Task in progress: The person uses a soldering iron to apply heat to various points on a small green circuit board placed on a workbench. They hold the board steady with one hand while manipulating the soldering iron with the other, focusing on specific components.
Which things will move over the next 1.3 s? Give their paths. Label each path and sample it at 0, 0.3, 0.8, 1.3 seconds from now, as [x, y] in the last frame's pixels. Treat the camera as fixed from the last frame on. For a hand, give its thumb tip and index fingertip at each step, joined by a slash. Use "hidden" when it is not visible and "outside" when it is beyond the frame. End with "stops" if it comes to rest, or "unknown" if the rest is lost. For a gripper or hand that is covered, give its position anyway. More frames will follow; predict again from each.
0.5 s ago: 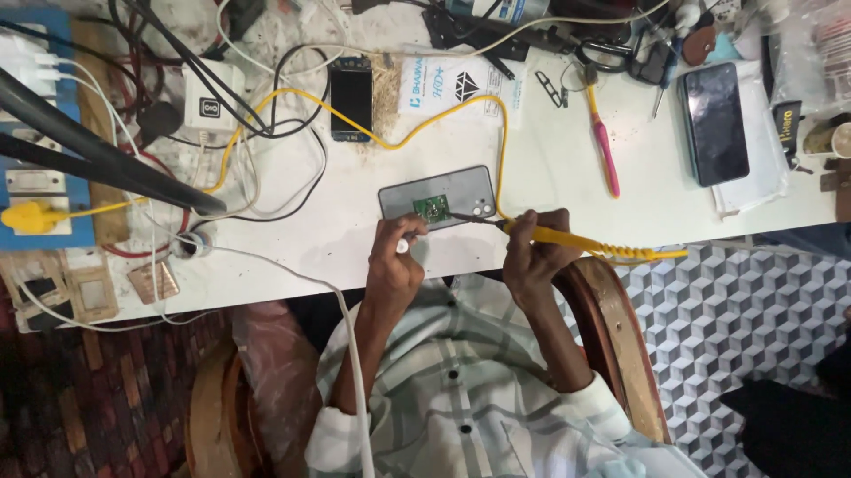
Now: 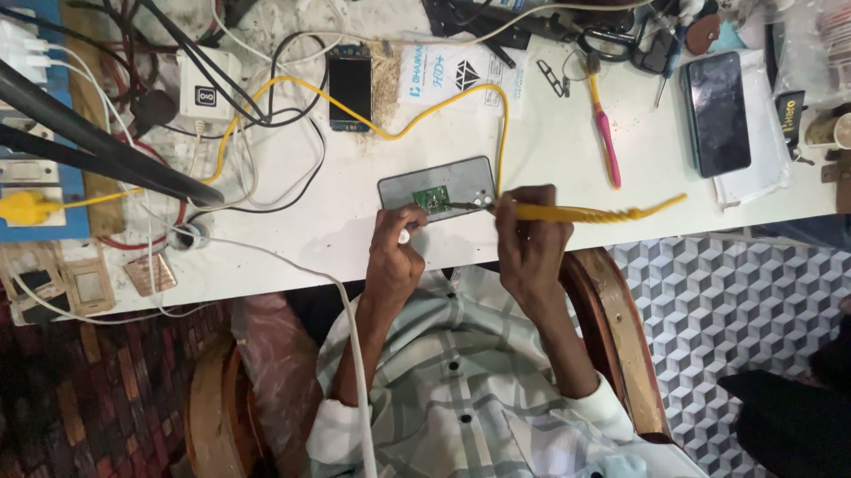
yellow soldering iron: [545, 212] [562, 229] [558, 224] [556, 223]
right hand: [511, 200]/[515, 207] [574, 214]/[561, 221] [562, 207]/[552, 215] [552, 207]/[545, 215]

